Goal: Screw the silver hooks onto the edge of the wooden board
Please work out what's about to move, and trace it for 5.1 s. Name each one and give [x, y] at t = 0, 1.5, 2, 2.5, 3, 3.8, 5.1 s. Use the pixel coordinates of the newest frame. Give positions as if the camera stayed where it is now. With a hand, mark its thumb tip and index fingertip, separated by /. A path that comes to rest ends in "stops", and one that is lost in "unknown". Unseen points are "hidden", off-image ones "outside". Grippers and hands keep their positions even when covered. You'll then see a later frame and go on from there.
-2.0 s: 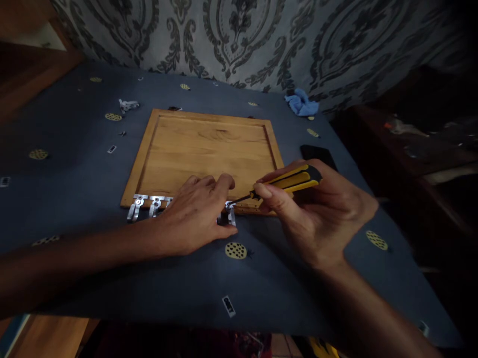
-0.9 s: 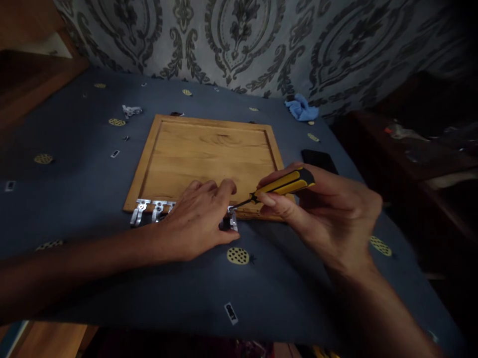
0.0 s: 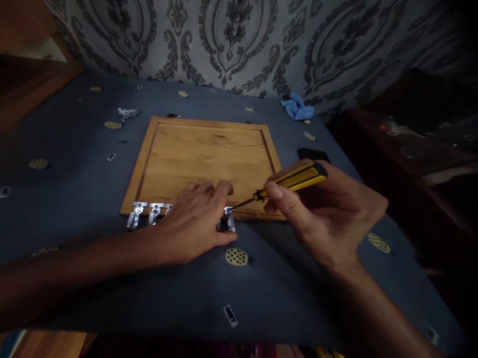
yellow and black screwdriver: [285, 185] [286, 187] [284, 186] [276, 195] [278, 190] [317, 177] [280, 189]
right hand: [255, 187]/[273, 197] [254, 187]/[268, 199] [249, 188]/[265, 196] [246, 199]/[250, 199] [248, 196]/[254, 198] [282, 175]/[282, 182] [251, 193]/[259, 199]

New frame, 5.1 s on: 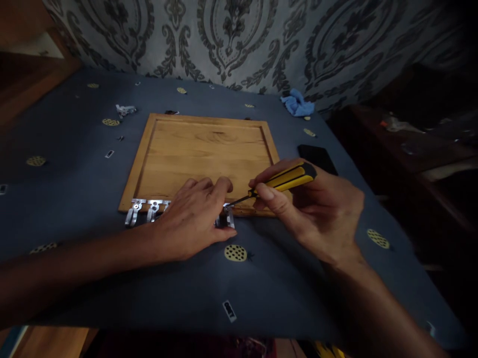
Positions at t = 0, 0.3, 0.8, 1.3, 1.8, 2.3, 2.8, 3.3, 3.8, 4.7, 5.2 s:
yellow and black screwdriver: [279, 183] [278, 187] [276, 192] [297, 177] [280, 181] [295, 174] [290, 175] [292, 178] [289, 180] [276, 183] [273, 185]
left hand: [229, 226]/[229, 198] [230, 227]/[229, 199] [229, 227]/[228, 201] [229, 229]/[229, 197] [231, 231]/[229, 196] [227, 228]/[225, 186] [232, 235]/[233, 196] [232, 234]/[232, 196] [231, 230]/[232, 197] stops
right hand: [249, 188]/[257, 194] [249, 194]/[252, 195] [251, 201]/[250, 198] [266, 178]/[268, 186] [255, 183]/[260, 189] [266, 173]/[270, 182] [263, 174]/[268, 181] [262, 178]/[270, 187] [255, 185]/[265, 189] [252, 192]/[254, 200] [258, 192]/[252, 180]

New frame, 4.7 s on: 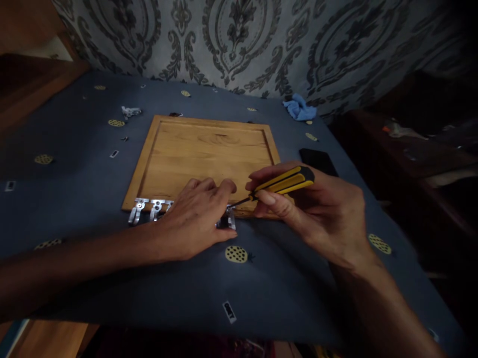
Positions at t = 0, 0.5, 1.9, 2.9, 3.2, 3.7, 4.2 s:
right hand: [254, 193]/[256, 201] [261, 193]/[254, 181] [263, 179]/[272, 189] [248, 196]/[265, 193] [250, 196]/[261, 178] [251, 194]/[258, 197] [263, 183]/[272, 189]

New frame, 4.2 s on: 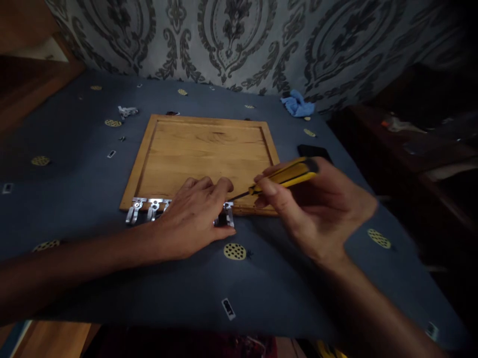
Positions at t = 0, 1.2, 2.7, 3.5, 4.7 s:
right hand: [258, 179]/[268, 185] [244, 184]/[265, 189] [242, 184]/[263, 185] [257, 173]/[262, 181] [251, 188]/[253, 192]

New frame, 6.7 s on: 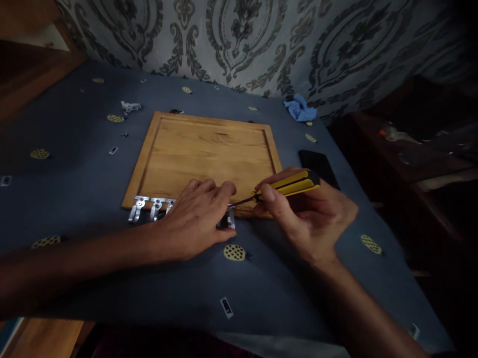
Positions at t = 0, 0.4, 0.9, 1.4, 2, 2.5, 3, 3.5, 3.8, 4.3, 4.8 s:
yellow and black screwdriver: [281, 188] [278, 191] [274, 182] [274, 182] [311, 177] [280, 179] [280, 181] [275, 181] [276, 188] [279, 184] [287, 183]
right hand: [256, 185]/[260, 195] [244, 194]/[259, 201] [246, 186]/[250, 176] [250, 187]/[251, 190] [285, 174]/[277, 179] [260, 177]/[260, 187] [263, 178]/[261, 185] [251, 187]/[254, 188] [258, 195]/[254, 195] [262, 192]/[261, 180] [268, 186]/[267, 181]

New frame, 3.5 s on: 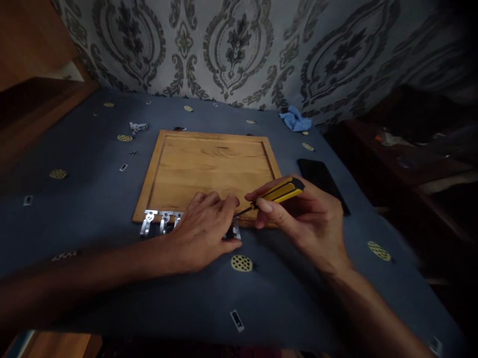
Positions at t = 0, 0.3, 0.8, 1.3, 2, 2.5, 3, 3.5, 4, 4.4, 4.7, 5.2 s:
yellow and black screwdriver: [274, 196] [275, 201] [278, 198] [286, 197] [281, 206] [281, 203] [276, 206] [276, 206] [270, 204] [312, 193] [292, 203] [287, 206]
right hand: [253, 202]/[256, 202] [260, 208]/[256, 208] [263, 206]/[262, 194] [269, 200]/[267, 195] [258, 212]/[259, 201] [260, 209]/[258, 205] [249, 211]/[255, 207] [252, 215]/[254, 213] [249, 218]/[254, 222] [284, 190]/[286, 174] [272, 201]/[275, 198] [267, 206]/[271, 204]

